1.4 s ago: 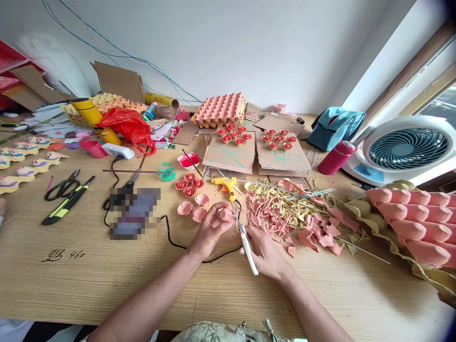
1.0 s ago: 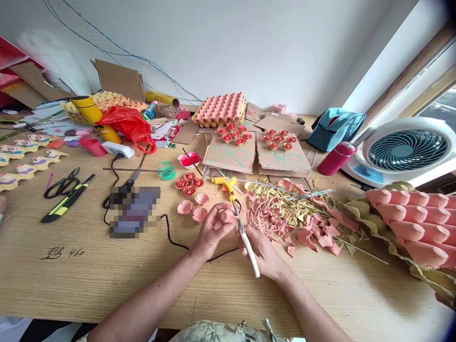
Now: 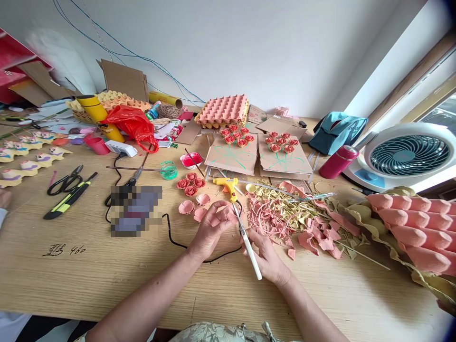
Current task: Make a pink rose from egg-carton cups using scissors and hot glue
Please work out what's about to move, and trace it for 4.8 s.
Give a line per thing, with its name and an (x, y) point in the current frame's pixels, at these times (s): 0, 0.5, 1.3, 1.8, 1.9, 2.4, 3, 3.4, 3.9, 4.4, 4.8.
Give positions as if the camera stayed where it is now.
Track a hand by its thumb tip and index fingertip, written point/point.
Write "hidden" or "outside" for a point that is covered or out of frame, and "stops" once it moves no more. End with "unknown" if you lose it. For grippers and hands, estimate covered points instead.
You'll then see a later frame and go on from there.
white-handled scissors: (247, 241) (254, 228) (261, 223) (256, 236) (259, 233) (248, 236) (244, 235) (245, 236) (245, 240) stops
pink egg-carton cup: (227, 215) (232, 215) (238, 234) (237, 235) (238, 234) (230, 217) (227, 216) (229, 218) (231, 219) (230, 218) (226, 215)
left hand: (233, 222)/(228, 205) (235, 223)/(230, 207) (238, 230)/(240, 218) (236, 229)/(243, 219) (237, 228)/(242, 221) (231, 215)/(230, 214) (231, 217)/(228, 210) (235, 220)/(231, 212) (235, 221)/(231, 210) (235, 222)/(232, 208) (234, 223)/(230, 204)
right hand: (241, 246)/(246, 251) (244, 238)/(247, 238) (252, 231)/(255, 235) (259, 229)/(248, 246) (261, 226)/(250, 240) (247, 240)/(256, 246) (247, 240)/(253, 242) (245, 242)/(251, 241) (244, 244)/(251, 246) (244, 245)/(252, 250) (244, 247)/(252, 251)

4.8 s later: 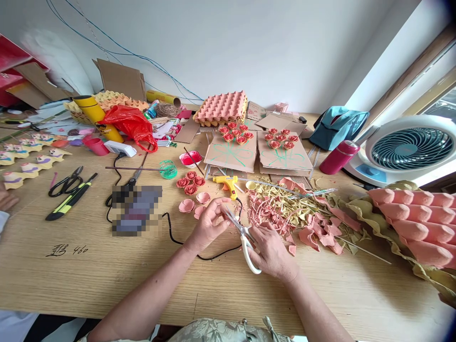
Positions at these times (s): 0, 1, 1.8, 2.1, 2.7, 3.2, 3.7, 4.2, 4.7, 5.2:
white-handled scissors: (245, 238) (256, 223) (260, 219) (258, 224) (246, 237) stops
pink egg-carton cup: (226, 213) (241, 232) (239, 224) (232, 217) (225, 214) (227, 217) (228, 218) (227, 216) (223, 212) (223, 210)
left hand: (233, 221)/(230, 202) (243, 242)/(243, 213) (243, 231)/(244, 213) (236, 224)/(236, 207) (230, 218)/(227, 208) (236, 223)/(229, 214) (235, 225)/(230, 215) (232, 222)/(228, 210) (228, 217)/(225, 203) (226, 217)/(224, 201)
right hand: (244, 244)/(253, 248) (243, 238)/(246, 227) (244, 234)/(250, 222) (246, 231)/(250, 233) (239, 244)/(244, 247) (241, 245)/(240, 246) (240, 245)/(243, 247) (241, 244)/(245, 248) (240, 244)/(247, 250) (241, 246)/(248, 249)

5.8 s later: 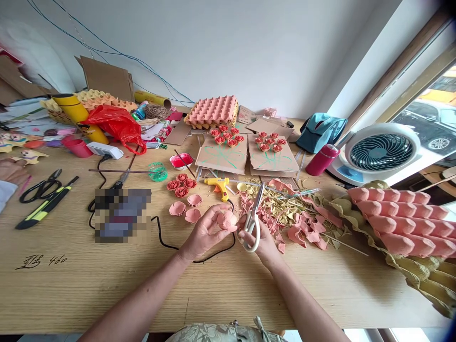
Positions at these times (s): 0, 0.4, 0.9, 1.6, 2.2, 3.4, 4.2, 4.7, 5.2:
white-handled scissors: (252, 222) (256, 223) (253, 222) (250, 229) (252, 230) (258, 223) (255, 217) (258, 218) (263, 218)
pink egg-carton cup: (227, 220) (233, 228) (232, 232) (229, 224) (225, 222) (228, 226) (235, 233) (238, 232) (216, 227)
left hand: (231, 230)/(228, 209) (231, 232)/(233, 212) (232, 232)/(223, 236) (228, 225)/(221, 230) (232, 224)/(224, 228) (231, 228)/(224, 227) (232, 232)/(234, 223) (233, 232)/(231, 236) (211, 235)/(210, 238)
right hand: (238, 233)/(241, 226) (241, 233)/(245, 226) (238, 236)/(242, 227) (248, 229)/(243, 239) (255, 223)/(243, 238) (259, 221)/(247, 228) (241, 233)/(243, 221) (245, 226)/(247, 218) (247, 228)/(251, 220)

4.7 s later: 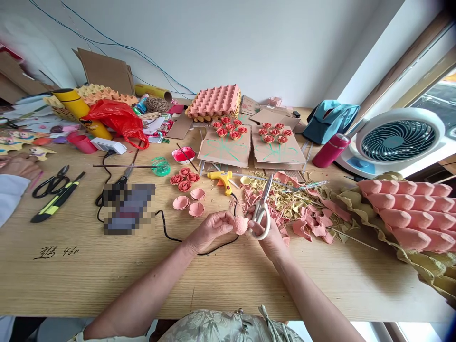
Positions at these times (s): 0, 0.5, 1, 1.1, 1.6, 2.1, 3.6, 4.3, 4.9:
white-handled scissors: (261, 212) (267, 211) (257, 215) (257, 214) (252, 217) (254, 217) (255, 215) (259, 247) (289, 273)
pink egg-carton cup: (242, 225) (219, 220) (215, 211) (216, 208) (215, 208) (215, 208) (208, 213) (193, 225) (191, 222)
left hand: (236, 225)/(234, 230) (214, 228)/(213, 231) (212, 219)/(213, 222) (212, 215)/(213, 217) (193, 216)/(193, 218) (212, 212)/(211, 217) (212, 216)/(215, 204) (198, 227)/(200, 214) (202, 233)/(204, 226)
right hand: (248, 220)/(250, 212) (250, 222)/(255, 213) (243, 227)/(247, 221) (243, 227)/(247, 222) (240, 230)/(245, 226) (241, 228)/(246, 224) (244, 226)/(248, 222) (261, 251)/(264, 256) (289, 280)/(291, 275)

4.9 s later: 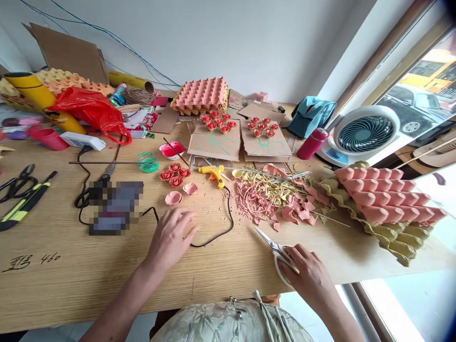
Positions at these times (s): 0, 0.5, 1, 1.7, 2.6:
white-handled scissors: (279, 255) (279, 253) (227, 243) (228, 207) (248, 207)
left hand: (197, 226)/(199, 219) (214, 229)/(215, 235) (202, 211)/(200, 216) (201, 211)/(200, 215) (206, 232)/(209, 239)
right hand: (280, 260)/(281, 257) (283, 258)/(282, 254) (235, 245)/(237, 243) (229, 212)/(234, 211) (248, 211)/(254, 213)

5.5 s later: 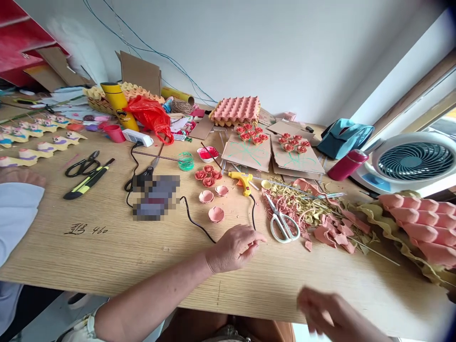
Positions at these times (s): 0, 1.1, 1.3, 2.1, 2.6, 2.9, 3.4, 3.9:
left hand: (258, 245)/(266, 245) (223, 197)/(225, 195) (220, 196)/(222, 192) (221, 198)/(224, 195) (225, 200)/(227, 197) (227, 200)/(228, 197) (228, 202)/(231, 199) (232, 205)/(234, 204)
right hand: (299, 300)/(297, 304) (363, 226)/(357, 225) (373, 244)/(367, 247) (287, 223)/(291, 225) (324, 227)/(320, 229) (376, 249)/(370, 249) (406, 261)/(399, 259) (382, 235)/(370, 235)

